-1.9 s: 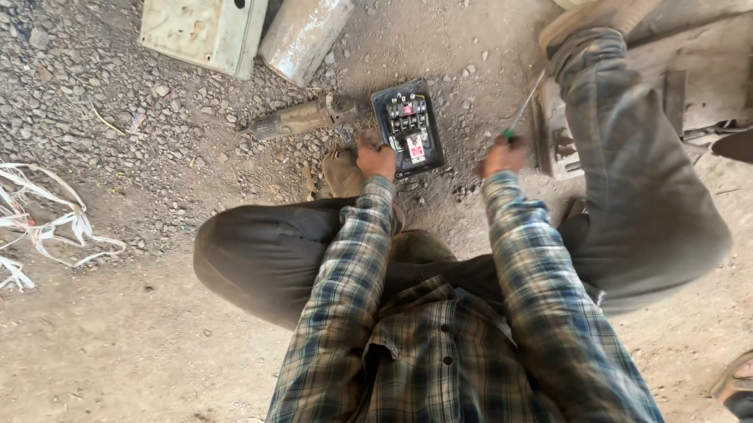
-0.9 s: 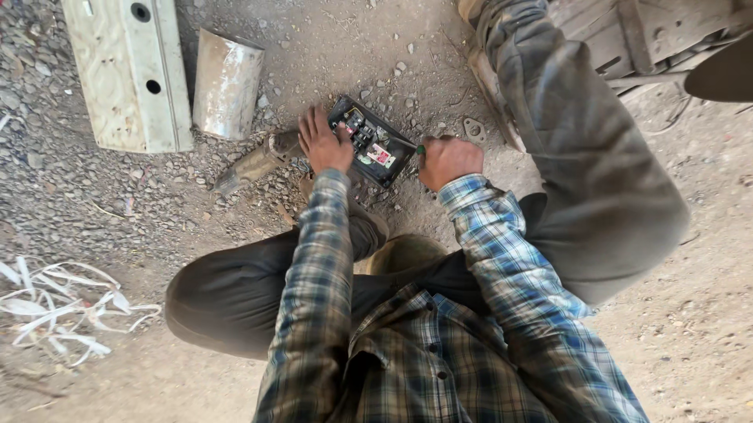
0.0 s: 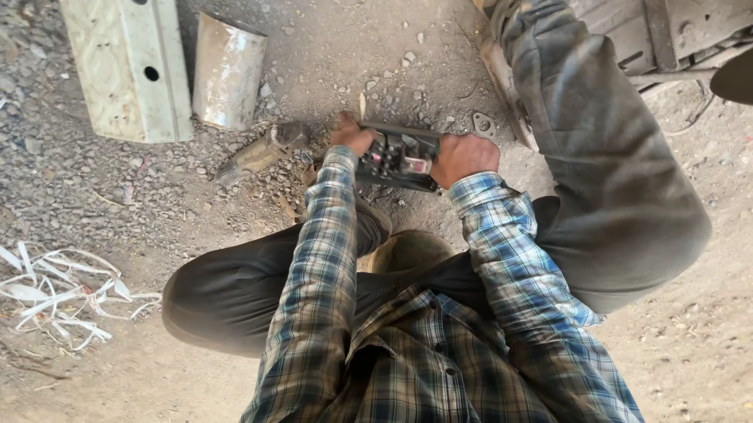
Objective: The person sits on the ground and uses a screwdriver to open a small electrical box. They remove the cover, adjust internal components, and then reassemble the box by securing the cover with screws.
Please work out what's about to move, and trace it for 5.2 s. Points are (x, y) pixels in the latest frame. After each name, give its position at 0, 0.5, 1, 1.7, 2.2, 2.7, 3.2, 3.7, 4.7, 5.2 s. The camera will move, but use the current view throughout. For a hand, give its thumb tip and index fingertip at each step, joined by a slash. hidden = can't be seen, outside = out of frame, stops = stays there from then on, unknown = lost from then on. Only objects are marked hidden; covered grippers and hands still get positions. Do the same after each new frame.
dark open electrical box with switchgear: (398, 157) (398, 179) (377, 141) (384, 150) (380, 149) (381, 151) (380, 155) (381, 154) (378, 157) (375, 160)
green-handled screwdriver: (431, 146) (422, 170) (418, 155) (411, 156) (405, 152) (400, 150) (398, 148) (398, 152) (398, 159) (401, 162)
left hand: (373, 134)/(346, 115) (381, 168)/(377, 149) (345, 178)/(334, 151) (373, 154)/(354, 133) (367, 154)/(349, 128) (371, 153)/(359, 128) (372, 158)/(361, 134) (371, 157)/(357, 133) (373, 161)/(358, 139) (370, 161)/(356, 143)
right hand: (438, 159)/(451, 155) (433, 174)/(432, 161) (428, 162)/(436, 164) (421, 169)/(415, 151) (415, 167)/(409, 145) (411, 162)/(416, 153) (412, 162)/(424, 150) (407, 180)/(413, 174) (410, 177)/(421, 170) (418, 175)/(427, 164)

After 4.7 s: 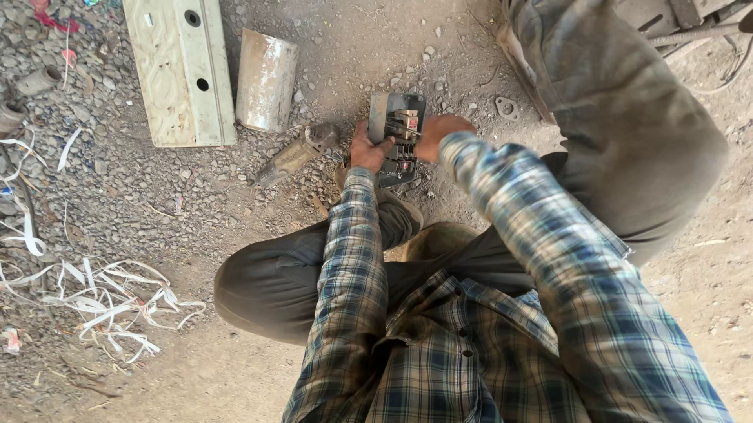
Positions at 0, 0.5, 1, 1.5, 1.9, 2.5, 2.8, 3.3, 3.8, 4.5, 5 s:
left hand: (392, 142)/(377, 122) (389, 142)/(375, 126) (389, 142)/(375, 124) (391, 141)/(378, 125) (390, 143)/(378, 126) (392, 145)/(376, 126) (388, 145)/(375, 125) (376, 126)/(365, 125) (377, 132)/(363, 122) (380, 141)/(368, 117) (383, 141)/(374, 121)
right hand: (427, 150)/(437, 144) (433, 145)/(442, 135) (423, 132)/(431, 117) (421, 133)/(430, 121) (439, 154)/(442, 143) (423, 147)/(427, 152) (430, 140)/(435, 116) (425, 137)/(428, 120) stops

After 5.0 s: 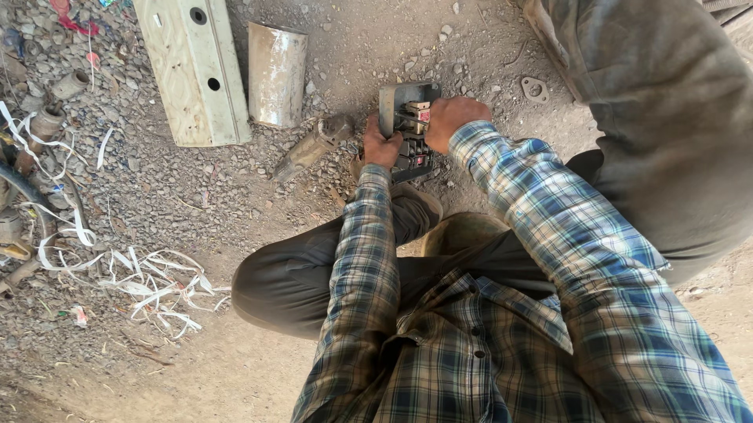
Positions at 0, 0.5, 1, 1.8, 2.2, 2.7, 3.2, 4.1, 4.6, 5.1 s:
right hand: (439, 132)/(449, 116) (444, 141)/(445, 138) (439, 135)/(450, 131) (445, 131)/(456, 116) (436, 122)/(453, 114) (440, 126)/(452, 117) (437, 144)/(436, 121) (456, 146)/(449, 137) (455, 149)/(456, 146) (438, 132)/(448, 145)

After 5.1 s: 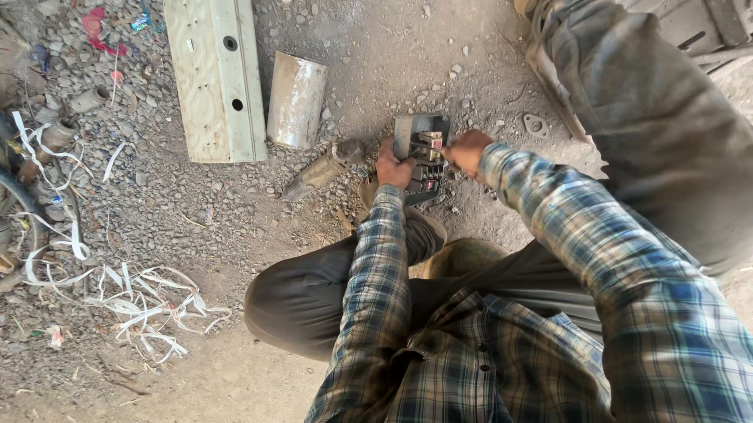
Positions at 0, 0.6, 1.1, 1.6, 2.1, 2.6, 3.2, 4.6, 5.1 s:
right hand: (443, 151)/(452, 164) (445, 166)/(445, 150) (449, 159)/(455, 166) (456, 162)/(454, 159) (450, 162)/(454, 169) (440, 158)/(452, 152) (446, 167)/(452, 150) (458, 173)/(448, 150) (447, 165)/(440, 167)

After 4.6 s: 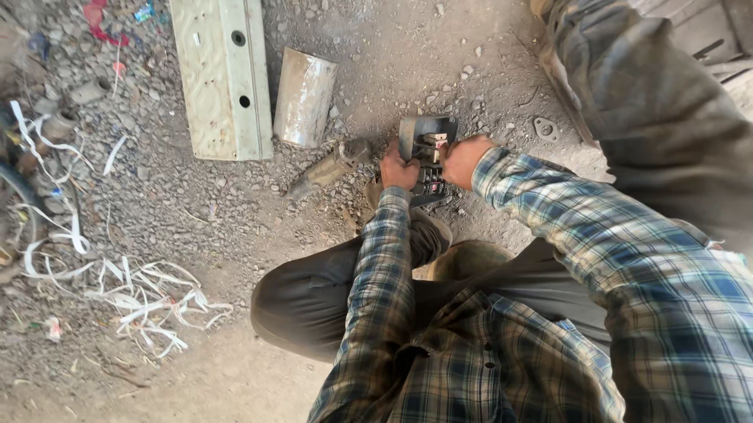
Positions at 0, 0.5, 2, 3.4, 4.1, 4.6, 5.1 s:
dark open electrical box with switchgear: (426, 160) (423, 161) (414, 153) stops
left hand: (411, 164)/(398, 141) (411, 160)/(397, 139) (395, 149)/(392, 138) (399, 149)/(395, 139) stops
right hand: (461, 170)/(451, 147) (449, 162)/(442, 164) (445, 167)/(452, 161) (436, 156)/(451, 157) (447, 166)/(451, 162) (449, 160)/(452, 141) (438, 162)/(456, 178)

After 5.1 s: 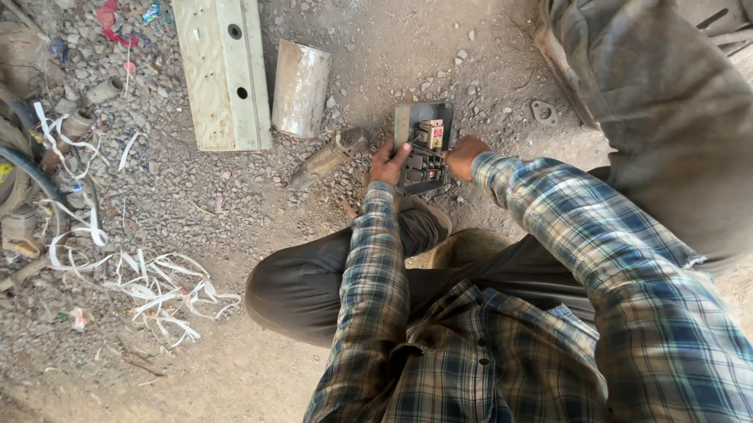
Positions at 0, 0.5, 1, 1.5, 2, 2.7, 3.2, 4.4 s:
right hand: (442, 157)/(461, 173) (444, 159)/(457, 161) (460, 164)/(456, 142) (444, 157)/(457, 171) (453, 176)/(442, 153) (467, 163)/(458, 142) (471, 171)/(475, 167) (454, 157)/(449, 142)

